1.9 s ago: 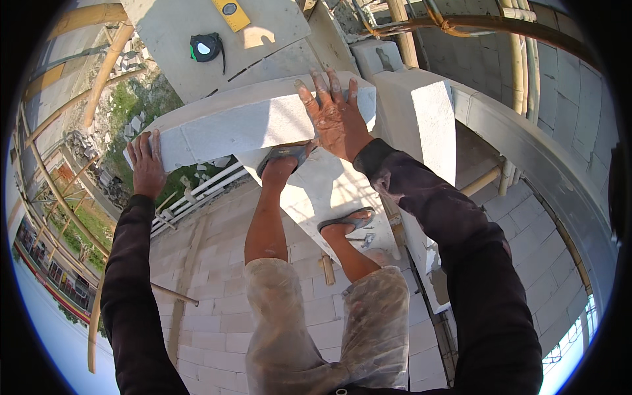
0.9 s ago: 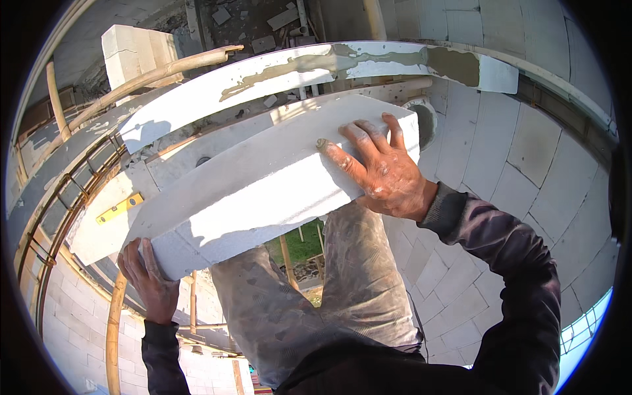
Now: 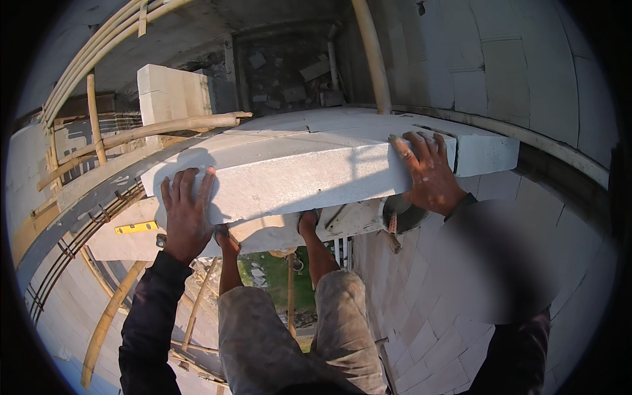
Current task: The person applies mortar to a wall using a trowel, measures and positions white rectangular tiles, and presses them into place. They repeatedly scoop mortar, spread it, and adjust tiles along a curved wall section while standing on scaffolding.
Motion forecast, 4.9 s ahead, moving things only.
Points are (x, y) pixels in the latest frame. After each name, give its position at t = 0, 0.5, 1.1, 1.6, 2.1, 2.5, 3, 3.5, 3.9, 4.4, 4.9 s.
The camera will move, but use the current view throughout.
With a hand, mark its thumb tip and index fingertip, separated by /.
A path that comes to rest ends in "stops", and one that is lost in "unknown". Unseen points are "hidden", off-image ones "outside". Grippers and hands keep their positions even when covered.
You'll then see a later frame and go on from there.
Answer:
large white concrete block: (301, 176) (311, 171) (332, 171) (332, 171) (330, 168) (331, 170) (228, 127) (221, 110) (242, 125) (244, 129) (269, 177)
wooden-handled hatchet: (335, 216) (335, 216) (335, 216) (335, 216) (335, 216) (335, 216) (351, 202) (319, 203) (224, 203) (214, 198) (218, 203)
left hand: (209, 215)/(210, 169) (213, 208)/(214, 165) (212, 208)/(215, 160) (215, 207)/(216, 157) (222, 203)/(215, 159) (224, 205)/(221, 155) (187, 114)/(184, 121) (190, 108)/(186, 118) (214, 114)/(210, 123) (219, 118)/(217, 123) (250, 192)/(294, 156)
right hand: (402, 187)/(396, 138) (395, 185)/(393, 138) (400, 178)/(395, 136) (402, 174)/(396, 138) (397, 174)/(393, 136) (407, 197)/(429, 165) (343, 218)/(355, 219) (307, 206)/(305, 205) (213, 204)/(210, 204) (203, 201)/(198, 200) (210, 197)/(207, 195)

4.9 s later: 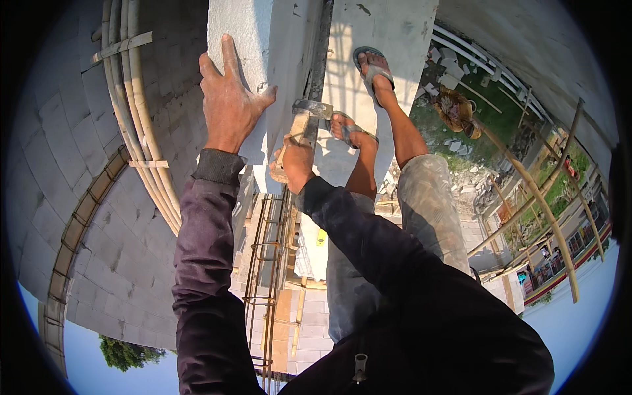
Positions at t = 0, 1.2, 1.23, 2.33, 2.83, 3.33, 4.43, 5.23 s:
large white concrete block: (252, 64) (253, 6) (256, 4) outside outside outside (252, 3) outside
wooden-handled hatchet: (304, 128) (310, 26) (312, 23) outside (324, 12) (334, 30) (340, 22) (340, 48)
right hand: (288, 134)/(287, 136) (300, 38)/(296, 43) (300, 34)/(296, 39) outside (311, 19)/(306, 24) (315, 57)/(318, 59) (321, 49)/(328, 51) (333, 94)/(345, 84)

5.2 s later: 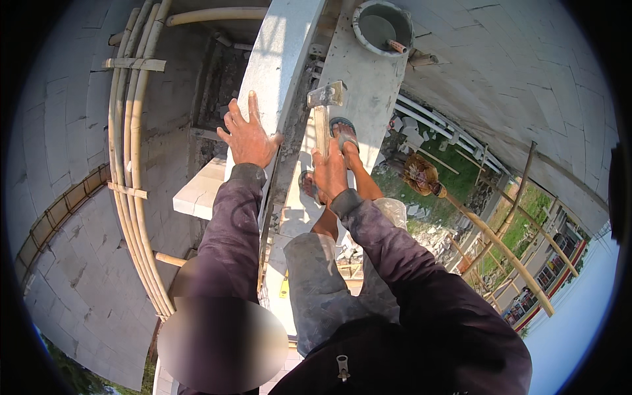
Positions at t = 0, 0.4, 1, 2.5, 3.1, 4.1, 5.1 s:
large white concrete block: (276, 69) (275, 69) (264, 90) (261, 139) (265, 93) (280, 82) (284, 85)
wooden-handled hatchet: (323, 117) (298, 34) (325, 22) (228, 218) (317, 38) (291, 122) (328, 7)
left hand: (275, 134)/(250, 92) (278, 133)/(252, 90) (279, 117)/(250, 95) (265, 101)/(241, 94) (296, 109)/(252, 88) (243, 182)/(262, 167) (237, 184)/(253, 179)
right hand: (315, 150)/(324, 144) (325, 66)/(323, 52) (345, 49)/(349, 37) (228, 201)/(216, 204) (341, 57)/(349, 51) (313, 133)/(317, 118) (335, 31)/(345, 24)

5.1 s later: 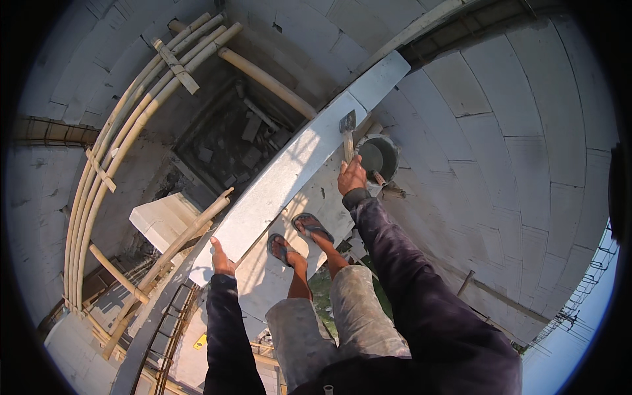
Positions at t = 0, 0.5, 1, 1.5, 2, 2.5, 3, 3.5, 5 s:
large white concrete block: (281, 178) (287, 173) (291, 149) (292, 148) (299, 148) (299, 146) (300, 145) (299, 145) (294, 135)
wooden-handled hatchet: (349, 140) (336, 140) (307, 146) (346, 154) (342, 165) (328, 153) (333, 147) (331, 157) (371, 160)
left hand: (211, 238)/(220, 239) (239, 228)/(206, 220) (272, 201)/(270, 169) (282, 193)/(282, 161) (313, 162)/(312, 128) (311, 163)/(312, 128) (311, 164)/(312, 128) (312, 163)/(312, 128) (350, 126)/(349, 98)
right hand: (344, 162)/(353, 159) (347, 156)/(337, 167) (346, 165)/(345, 158) (340, 164)/(340, 166) (332, 160)/(329, 159) (322, 158)/(317, 156) (333, 148)/(330, 148) (330, 156)/(326, 156) (364, 178)/(367, 175)

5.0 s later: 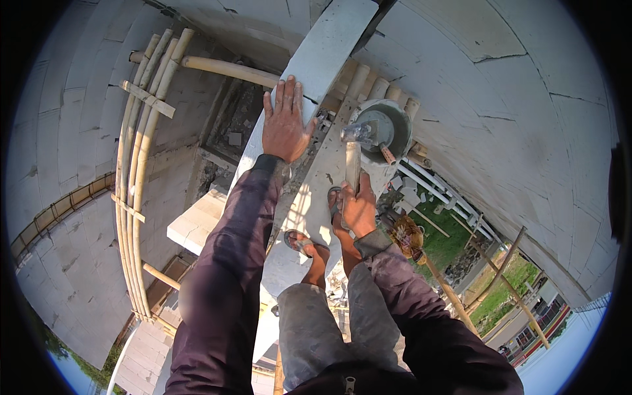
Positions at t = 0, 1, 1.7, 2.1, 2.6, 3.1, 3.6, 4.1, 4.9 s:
large white concrete block: (262, 143) (272, 146) (251, 182) (263, 184) stops
wooden-handled hatchet: (354, 156) (356, 184) (353, 175) (356, 170) stops
small white concrete block: hidden hidden hidden hidden hidden (390, 301) (350, 286) (340, 279) (324, 241)
left hand: (313, 120)/(297, 86) (303, 145)/(265, 111) (240, 194)/(214, 171) (219, 199)/(204, 186) (230, 175)/(221, 162) (397, 295)/(383, 274) (364, 289)/(362, 281) (351, 310)/(345, 279) (293, 273)/(297, 255)
right hand: (345, 185)/(352, 176) (363, 207)/(365, 192) (359, 200)/(362, 195) (364, 255)/(366, 254) (351, 297)/(350, 297) (369, 334)/(358, 326) (357, 313)/(358, 297) (389, 281)/(374, 268) (345, 211)/(333, 213)

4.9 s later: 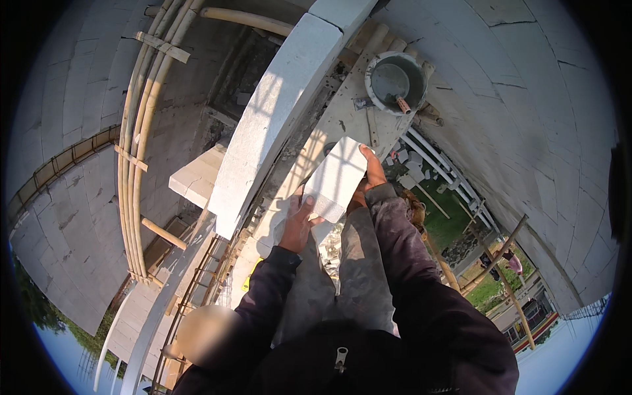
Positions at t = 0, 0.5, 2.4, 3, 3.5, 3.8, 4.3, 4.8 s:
small white concrete block: (336, 180) (316, 224) (245, 238) (268, 263) (327, 179) (341, 129) (354, 107) (348, 108)
left hand: (306, 198)/(309, 185) (303, 254)/(298, 244) (220, 243)/(225, 236) (255, 271)/(256, 277) (303, 185)/(306, 179) (315, 131)/(323, 131) (344, 110)/(339, 104) (329, 101)/(336, 105)
right hand: (362, 144)/(349, 148) (302, 196)/(325, 190) (347, 233)/(352, 233) (336, 207)/(343, 207) (400, 102)/(405, 101) (405, 111)/(413, 106) (399, 132)/(408, 127) (401, 130)/(404, 133)

